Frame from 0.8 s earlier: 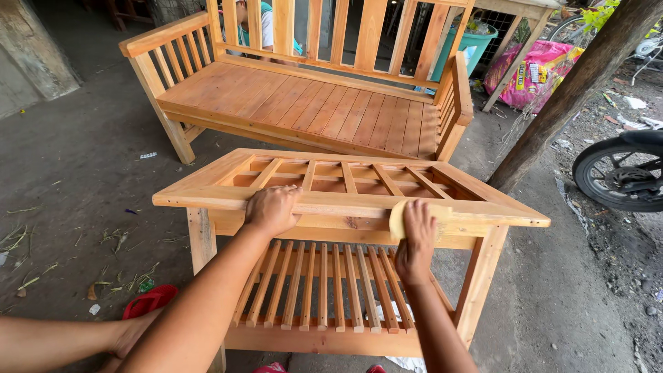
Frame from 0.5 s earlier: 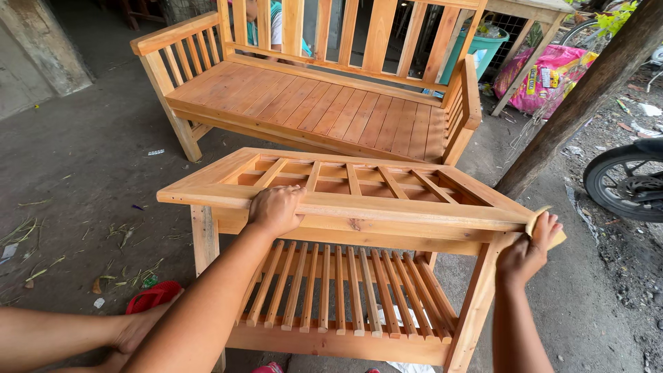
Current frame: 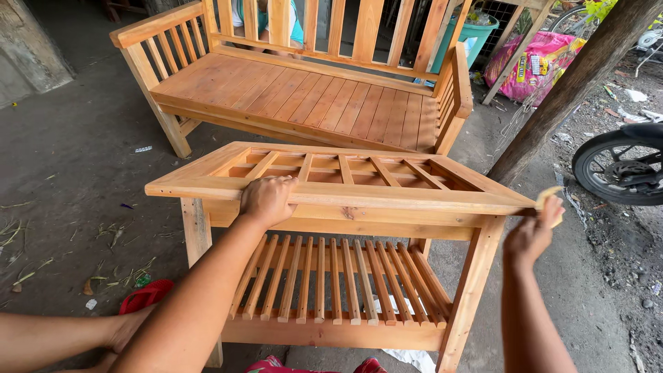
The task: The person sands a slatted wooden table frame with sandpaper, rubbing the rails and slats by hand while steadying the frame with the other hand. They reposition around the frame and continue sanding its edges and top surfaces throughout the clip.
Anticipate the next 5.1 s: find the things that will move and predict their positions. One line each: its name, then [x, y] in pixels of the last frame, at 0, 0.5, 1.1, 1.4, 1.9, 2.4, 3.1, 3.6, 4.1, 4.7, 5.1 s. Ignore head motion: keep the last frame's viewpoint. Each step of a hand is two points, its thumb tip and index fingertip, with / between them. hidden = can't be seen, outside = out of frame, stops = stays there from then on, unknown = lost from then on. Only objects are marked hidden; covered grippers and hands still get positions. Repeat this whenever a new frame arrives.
yellow sandpaper piece: [550, 206] [526, 215] [309, 198] [276, 199] [294, 190] [208, 191] [225, 175] [167, 188] [218, 180] [202, 180] [276, 181]
slatted wooden table frame: [347, 218] [347, 217] [365, 212] [357, 212] [367, 207] stops
left hand: [296, 204]/[294, 180] [289, 202]/[287, 171] [247, 232]/[210, 199] [241, 224]/[230, 188] [287, 207]/[293, 179] [220, 208]/[232, 178] [221, 202]/[218, 172] [185, 181]/[197, 189] [223, 168]/[241, 187] [210, 173]/[221, 190] [296, 186]/[295, 193]
right hand: [535, 206]/[547, 189] [502, 210]/[514, 193] [304, 218]/[296, 187] [271, 220]/[259, 196] [397, 173]/[404, 170] [398, 167]/[410, 177] [400, 168]/[416, 177] [398, 166]/[410, 171] [399, 169]/[415, 186] [401, 170]/[410, 179] [399, 172]/[408, 174]

